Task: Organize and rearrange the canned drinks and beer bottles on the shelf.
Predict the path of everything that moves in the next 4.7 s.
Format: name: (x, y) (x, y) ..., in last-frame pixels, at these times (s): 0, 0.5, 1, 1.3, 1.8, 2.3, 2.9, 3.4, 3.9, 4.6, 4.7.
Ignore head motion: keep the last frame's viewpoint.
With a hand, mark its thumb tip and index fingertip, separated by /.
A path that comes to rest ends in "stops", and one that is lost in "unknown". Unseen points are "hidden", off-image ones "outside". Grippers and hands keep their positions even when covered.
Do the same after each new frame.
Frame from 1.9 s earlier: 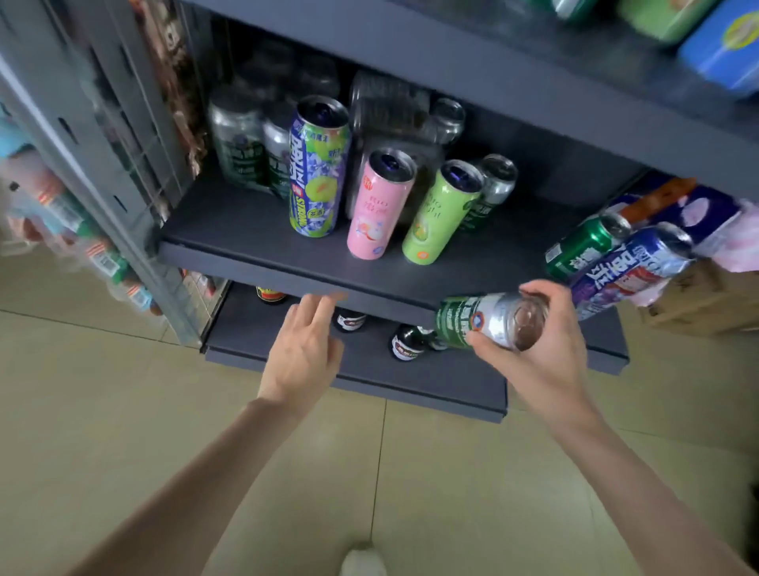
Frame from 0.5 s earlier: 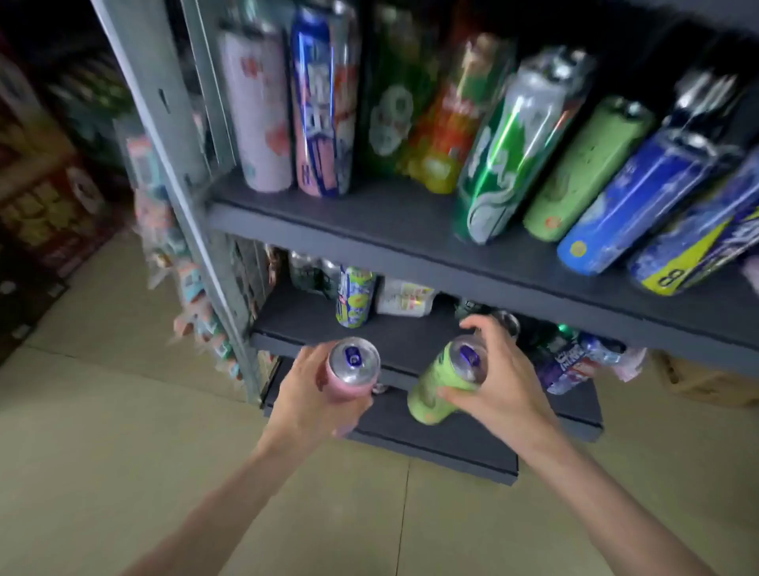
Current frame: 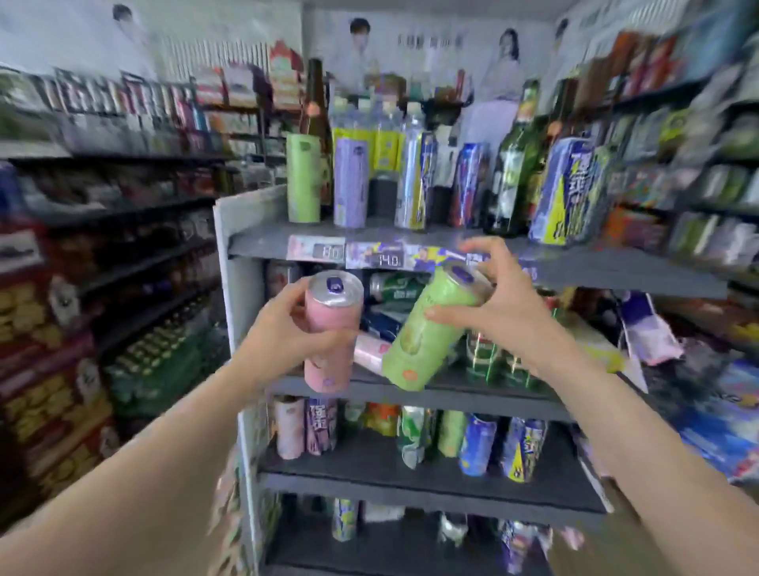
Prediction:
pink RIO can: (332, 330) (359, 173) (360, 187) stops
light green RIO can: (434, 325) (435, 173) (418, 192) stops
green glass beer bottle: (514, 172) (514, 172) (514, 172) (514, 172) (514, 172) (523, 105) (542, 404) outside outside outside outside
left hand: (364, 342)/(344, 288) (381, 148)/(361, 133) (385, 166)/(356, 164) (389, 138)/(351, 98) (440, 167)/(436, 136) (443, 163)/(442, 125) (400, 463)/(407, 440) outside outside outside outside
right hand: (421, 313)/(450, 251) (419, 138)/(450, 104) (401, 157)/(427, 138) (479, 134)/(514, 118) (489, 169)/(541, 129) (489, 113)/(550, 60) (510, 447)/(545, 359) outside outside outside outside

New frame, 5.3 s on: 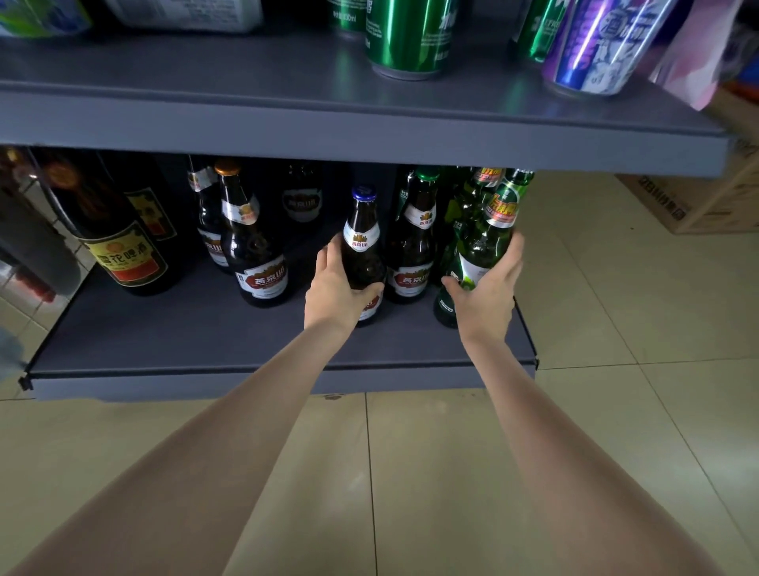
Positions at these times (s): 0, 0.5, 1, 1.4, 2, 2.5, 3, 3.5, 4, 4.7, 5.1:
green glass beer bottle: (479, 253) (466, 280) stops
left hand: (380, 281)/(340, 231) (335, 111)/(401, 39) unknown
right hand: (447, 277)/(512, 229) (733, 55)/outside unknown

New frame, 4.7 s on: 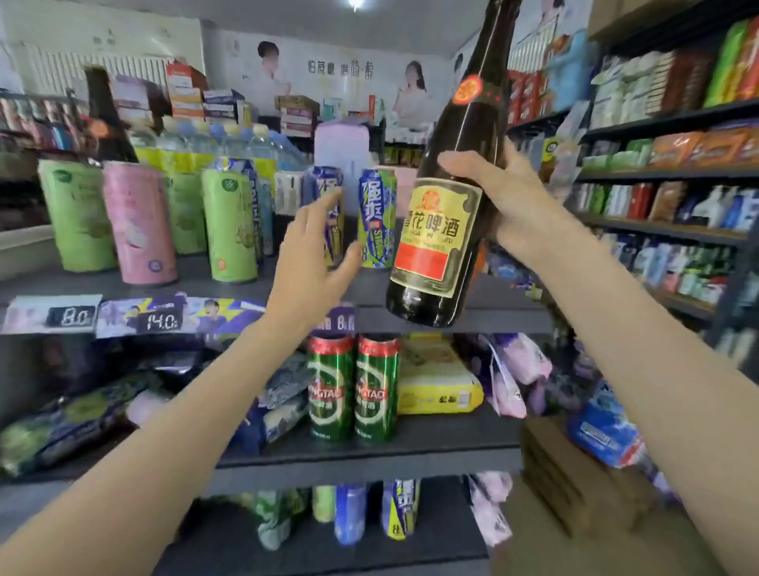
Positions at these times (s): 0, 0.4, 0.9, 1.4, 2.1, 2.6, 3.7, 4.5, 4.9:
brown beer bottle with yellow label: (451, 190) outside outside outside outside outside outside stops
left hand: (358, 240)/(340, 190) outside outside outside outside outside outside outside outside
right hand: (435, 163)/(449, 138) outside/(304, 515) outside outside outside outside outside outside outside

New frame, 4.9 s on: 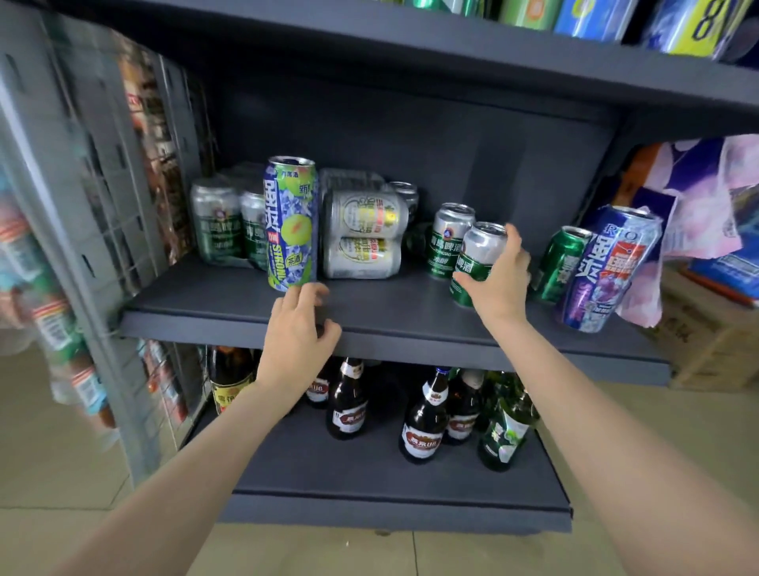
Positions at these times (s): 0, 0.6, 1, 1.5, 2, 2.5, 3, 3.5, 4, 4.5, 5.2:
blue and green Strong can with grape picture: (291, 223) (304, 231) (437, 247) (481, 81) hidden hidden outside hidden hidden hidden hidden
purple and blue Strong can: (608, 268) (608, 268) (607, 266) (725, 148) hidden hidden outside outside stops
left hand: (327, 318)/(326, 291) (341, 248)/(280, 229) (485, 274)/(437, 229) (558, 9)/(536, 6) unknown
right hand: (456, 270)/(504, 222) (503, 272)/(547, 222) (568, 267)/(618, 260) (717, 204)/(704, 122) unknown

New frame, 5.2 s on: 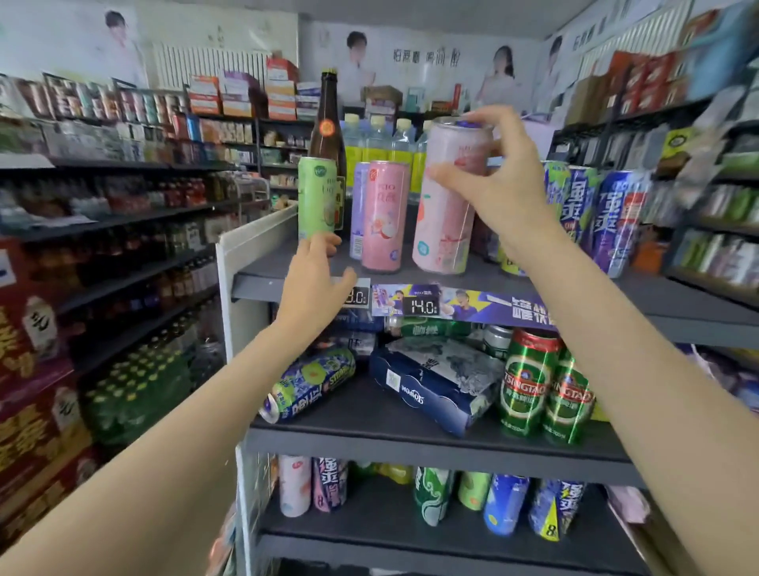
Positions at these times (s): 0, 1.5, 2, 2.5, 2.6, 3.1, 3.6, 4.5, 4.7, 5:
pale pink RIO can: (449, 197) (419, 233) (419, 233) (419, 233) (419, 233) hidden hidden hidden hidden hidden
brown beer bottle with yellow label: (328, 145) (328, 145) (331, 160) (311, 68) (311, 11) (337, 147) (424, 574) outside outside outside
left hand: (348, 265)/(337, 237) (322, 122)/(292, 91) (343, 160)/(328, 134) (331, 59)/(298, 21) outside (372, 95)/(318, 31) outside outside outside outside
right hand: (429, 166)/(459, 121) (349, 113)/(366, 68) (352, 116)/(324, 65) (342, 100)/(341, 43) (325, 71)/(333, 18) (315, 232)/(326, 140) outside/(422, 573) outside outside outside

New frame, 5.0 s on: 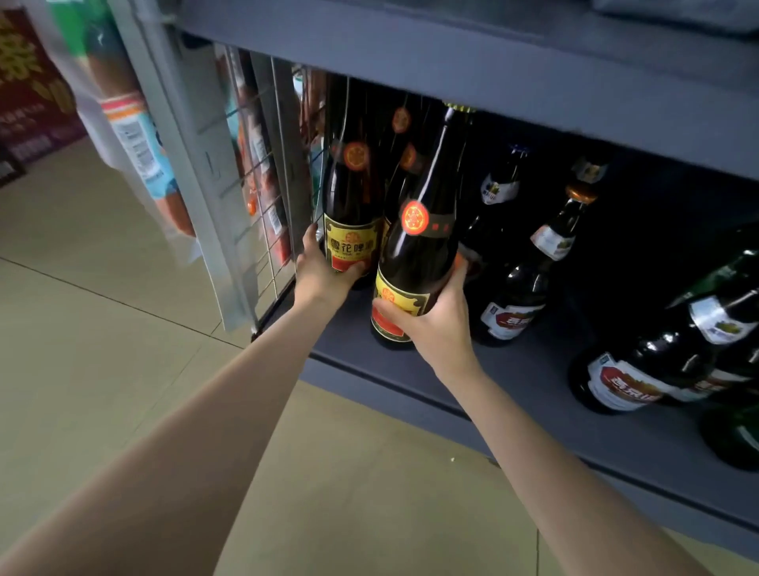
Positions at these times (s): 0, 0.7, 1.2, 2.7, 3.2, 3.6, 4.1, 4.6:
brown beer bottle with yellow label: (419, 243) (419, 228) (418, 220) (510, 239) hidden hidden hidden hidden
left hand: (363, 261)/(313, 220) (361, 256)/(316, 222) (350, 264)/(317, 226) outside outside (664, 8)/outside (706, 4)/outside (702, 0)/outside
right hand: (372, 305)/(431, 246) (375, 314)/(422, 273) (374, 306)/(420, 268) outside outside outside outside outside

